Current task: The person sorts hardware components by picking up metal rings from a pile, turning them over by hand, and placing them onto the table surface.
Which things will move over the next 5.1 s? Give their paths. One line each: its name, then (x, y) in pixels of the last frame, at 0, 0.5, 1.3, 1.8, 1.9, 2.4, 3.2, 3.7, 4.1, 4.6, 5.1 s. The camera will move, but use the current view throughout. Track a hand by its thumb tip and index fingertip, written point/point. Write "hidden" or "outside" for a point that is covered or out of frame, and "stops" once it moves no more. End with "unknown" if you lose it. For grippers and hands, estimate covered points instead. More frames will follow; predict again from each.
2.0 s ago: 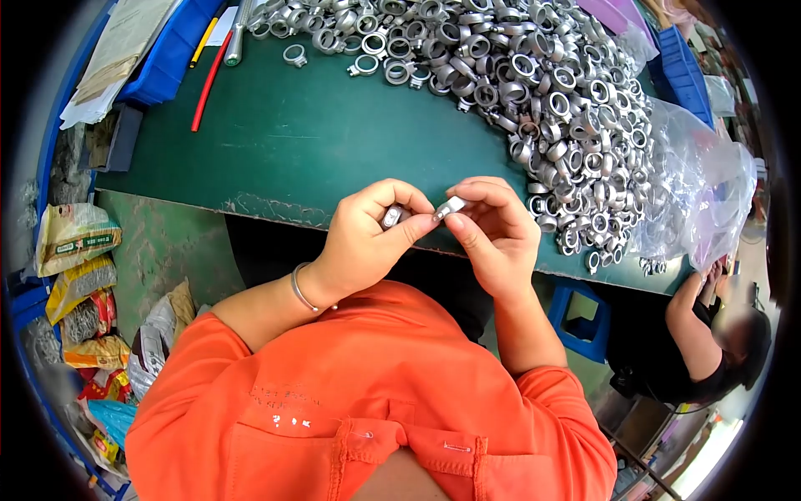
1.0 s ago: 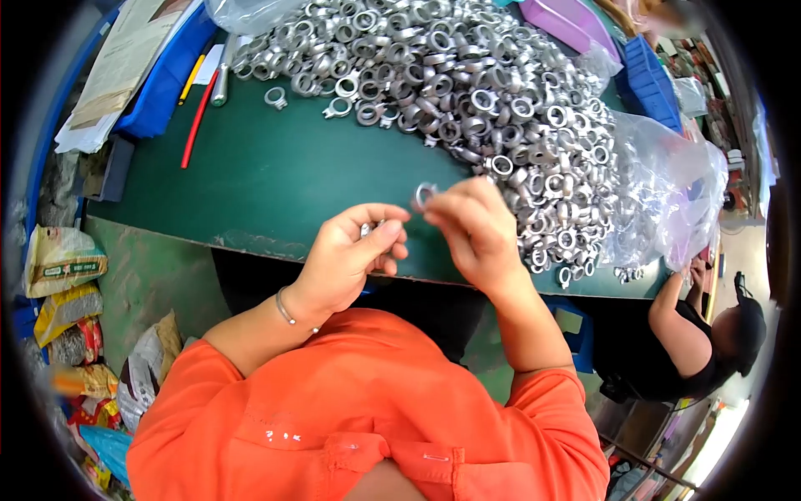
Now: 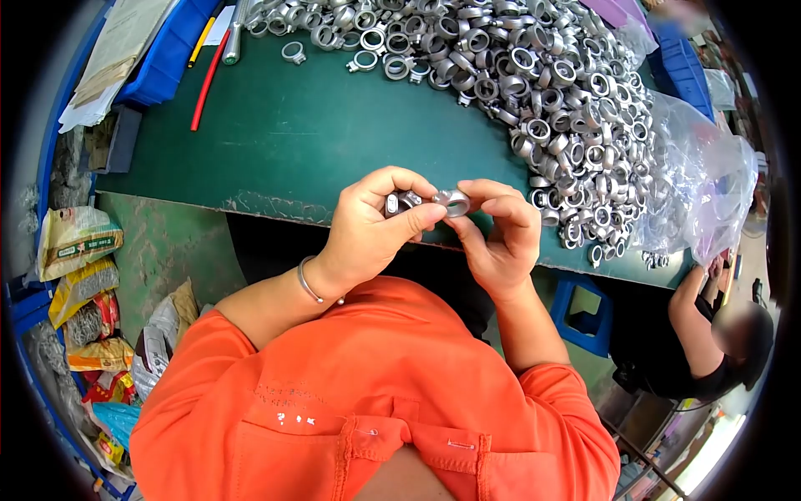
silver metal ring: (452, 203) (414, 256) hidden hidden hidden hidden hidden hidden hidden hidden hidden
silver metal ring: hidden hidden (485, 198) (441, 167) (446, 165) (458, 139) (402, 101) (393, 113) (384, 135) hidden hidden
silver metal ring: hidden hidden hidden hidden hidden hidden (454, 95) (461, 99) (403, 126) (377, 134) (380, 123)
silver metal ring: hidden hidden hidden hidden hidden hidden hidden hidden hidden (437, 82) (444, 115)
left hand: (438, 207)/(433, 197) (414, 231)/(435, 236) (410, 248)/(413, 234) (430, 178)/(436, 175) (436, 177)/(439, 166) (443, 147)/(457, 123) (443, 97)/(442, 103) (437, 115)/(441, 102) (394, 83)/(422, 95) (398, 92)/(408, 101) (429, 122)/(428, 112)
right hand: (448, 215)/(482, 206) (514, 160)/(521, 147) (475, 218)/(523, 178) (457, 199)/(466, 182) (472, 192)/(489, 166) (469, 159)/(472, 133) (454, 124)/(462, 112) (456, 125)/(496, 88) (425, 115)/(430, 95) (444, 92)/(459, 77) (467, 97)/(454, 80)

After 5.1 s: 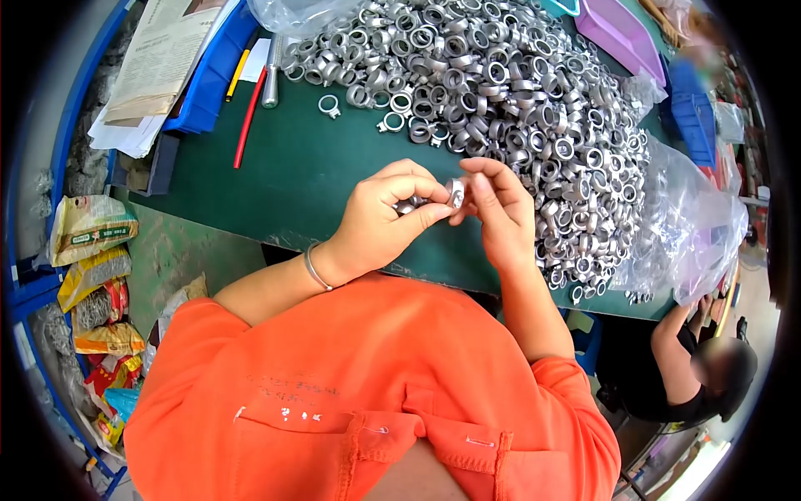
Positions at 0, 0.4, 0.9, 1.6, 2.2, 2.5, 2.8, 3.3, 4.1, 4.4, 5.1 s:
silver metal ring: (407, 205) (402, 219) (387, 221) (392, 200) (393, 209) (395, 225) (391, 233) (378, 265) hidden hidden hidden
silver metal ring: (456, 193) (454, 191) (452, 213) (447, 243) (447, 243) (447, 243) (447, 243) (447, 243) (467, 246) (456, 238) (443, 218)
silver metal ring: hidden hidden (456, 83) (434, 182) (440, 198) (442, 214) (444, 227) (396, 238) hidden hidden hidden
left hand: (443, 208)/(444, 200) (418, 171)/(435, 189) (414, 182)/(418, 186) (424, 196)/(424, 191) (428, 212)/(428, 207) (432, 226)/(427, 218) (430, 240)/(425, 228) (383, 216)/(413, 229) (390, 215)/(395, 215) (336, 276)/(336, 266) (428, 203)/(445, 198)
right hand: (475, 183)/(467, 165) (462, 209)/(466, 188) (463, 99)/(464, 94) (436, 201)/(433, 176) (446, 216)/(465, 176) (443, 232)/(461, 190) (448, 241)/(465, 199) (464, 231)/(465, 224) (464, 258)/(470, 255) (453, 250)/(460, 247) (458, 236)/(453, 237)

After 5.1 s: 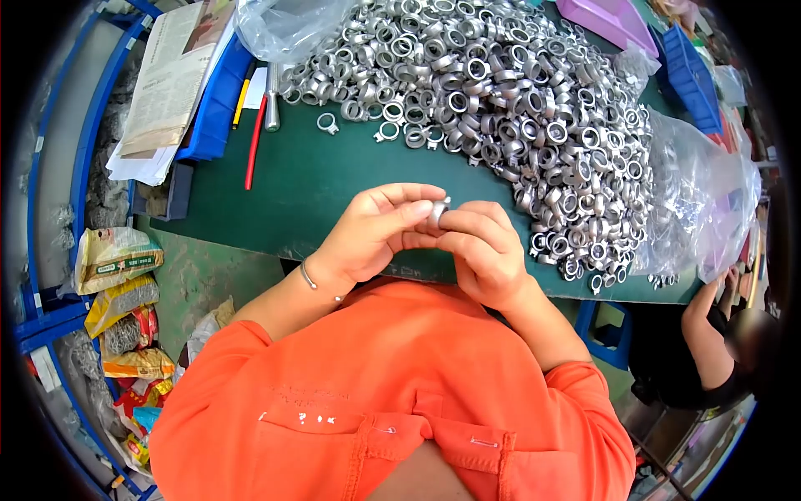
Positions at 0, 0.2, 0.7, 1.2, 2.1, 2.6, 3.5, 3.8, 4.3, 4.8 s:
silver metal ring: (438, 214) (408, 203) (400, 200) (405, 217) hidden hidden hidden hidden hidden hidden
silver metal ring: hidden hidden (436, 188) (444, 209) (396, 234) (391, 209) (396, 222) hidden hidden hidden
silver metal ring: hidden hidden hidden hidden hidden (433, 193) (442, 208) (382, 238) (370, 212) (387, 226)
silver metal ring: hidden hidden hidden hidden hidden hidden (396, 167) (396, 167) (404, 196) (425, 209)
left hand: (421, 201)/(439, 196) (405, 190)/(430, 181) (429, 202)/(431, 192) (438, 225)/(434, 211) (415, 195)/(420, 203) (425, 212)/(424, 205) (430, 223)/(433, 210) (394, 198)/(406, 209) (402, 210)/(403, 207) (419, 224)/(417, 213)
right hand: (455, 231)/(448, 231) (474, 158)/(476, 148) (449, 189)/(445, 171) (450, 210)/(460, 194) (471, 150)/(466, 141) (446, 209)/(446, 202) (449, 201)/(441, 190) (414, 201)/(416, 192) (417, 209)/(414, 202) (437, 198)/(423, 188)

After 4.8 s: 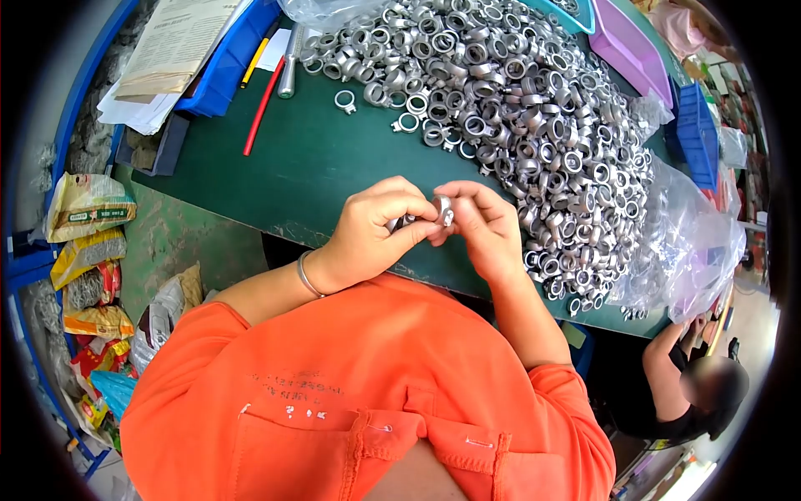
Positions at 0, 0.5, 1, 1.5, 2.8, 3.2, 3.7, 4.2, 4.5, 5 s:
silver metal ring: (400, 222) (347, 245) hidden hidden hidden hidden hidden hidden hidden hidden
silver metal ring: (443, 212) (371, 236) hidden hidden hidden hidden hidden hidden hidden hidden
silver metal ring: hidden hidden hidden (449, 176) (449, 236) (414, 234) (409, 231) (405, 228) (402, 224) (388, 221)
silver metal ring: hidden hidden hidden hidden hidden hidden (426, 181) (438, 219) (441, 222) (407, 220)
left hand: (433, 225)/(434, 214) (372, 199)/(380, 221) (391, 225)/(397, 227) (400, 220)/(401, 216) (438, 243)/(437, 234) (419, 198)/(437, 217) (404, 198)/(407, 202) (426, 237)/(427, 230) (428, 233)/(430, 224) (395, 186)/(414, 195)
right hand: (456, 202)/(441, 189) (438, 168)/(429, 147) (434, 175)/(440, 168) (455, 190)/(456, 183) (461, 223)/(442, 214) (431, 241)/(439, 222) (433, 197)/(437, 190) (440, 234)/(436, 207) (439, 237)/(444, 208) (413, 248)/(409, 237)

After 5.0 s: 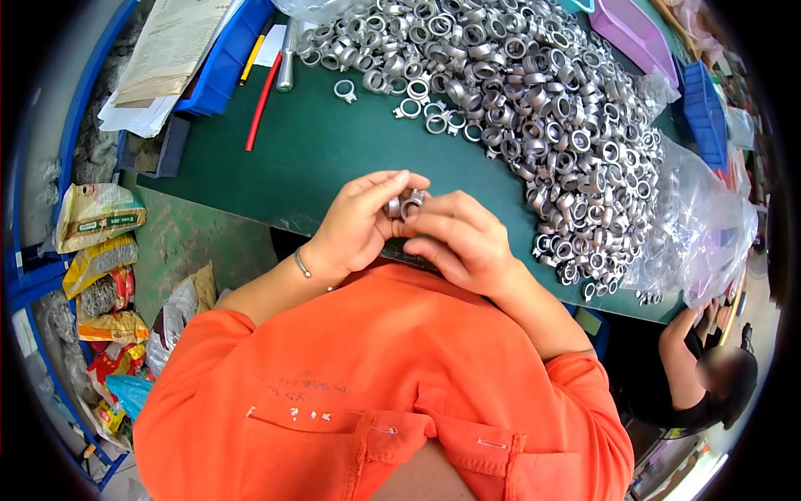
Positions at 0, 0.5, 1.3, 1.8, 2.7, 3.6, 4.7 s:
silver metal ring: (412, 205) (379, 201) (396, 204) (395, 211) (386, 197) (379, 189) (384, 199)
silver metal ring: hidden (414, 175) (444, 196) (441, 203) hidden hidden hidden
left hand: (399, 172)/(418, 180) (385, 170)/(391, 173) (425, 200)/(433, 204) (431, 218)/(427, 213) (419, 202)/(422, 198) (407, 189)/(411, 172) (418, 200)/(418, 192)
right hand: (420, 234)/(415, 223) (426, 189)/(426, 182) (445, 217)/(484, 188) (454, 219)/(484, 189) outside (411, 88)/(415, 36) (460, 178)/(460, 159)

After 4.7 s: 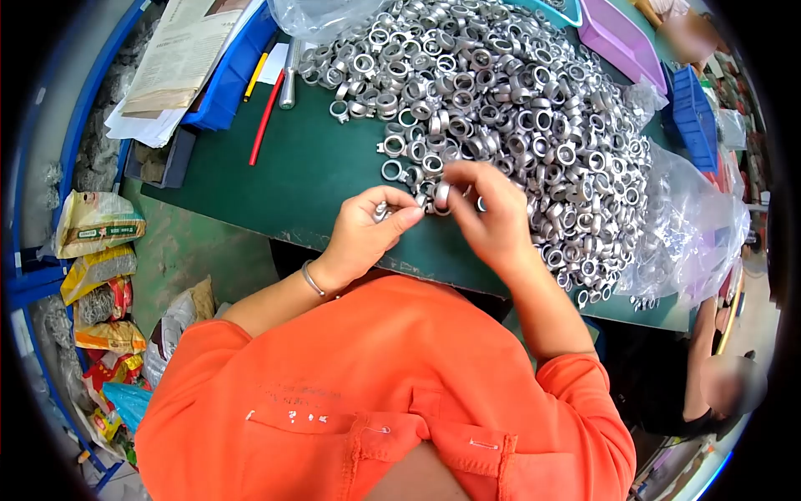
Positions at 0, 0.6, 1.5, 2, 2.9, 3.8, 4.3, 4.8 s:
silver metal ring: (380, 212) (401, 239) (393, 226) hidden hidden hidden hidden hidden
silver metal ring: (442, 197) (447, 221) (449, 225) (383, 219) (398, 229) (405, 236) (401, 237) (387, 222)
silver metal ring: hidden hidden (433, 235) (434, 233) (449, 228) (447, 236) (446, 238) (529, 64)
left hand: (413, 212)/(412, 205) (433, 239)/(436, 232) (426, 222)/(431, 216) (408, 215)/(408, 218) (429, 233)/(430, 237) (433, 248)/(433, 240) (433, 252)/(434, 243) (419, 230)/(413, 228)
right hand: (452, 191)/(451, 173) (448, 238)/(446, 215) (455, 241)/(468, 219) (440, 247)/(439, 238) (448, 248)/(479, 228) (449, 250)/(478, 231) (447, 246)/(452, 239) (539, 66)/(529, 60)

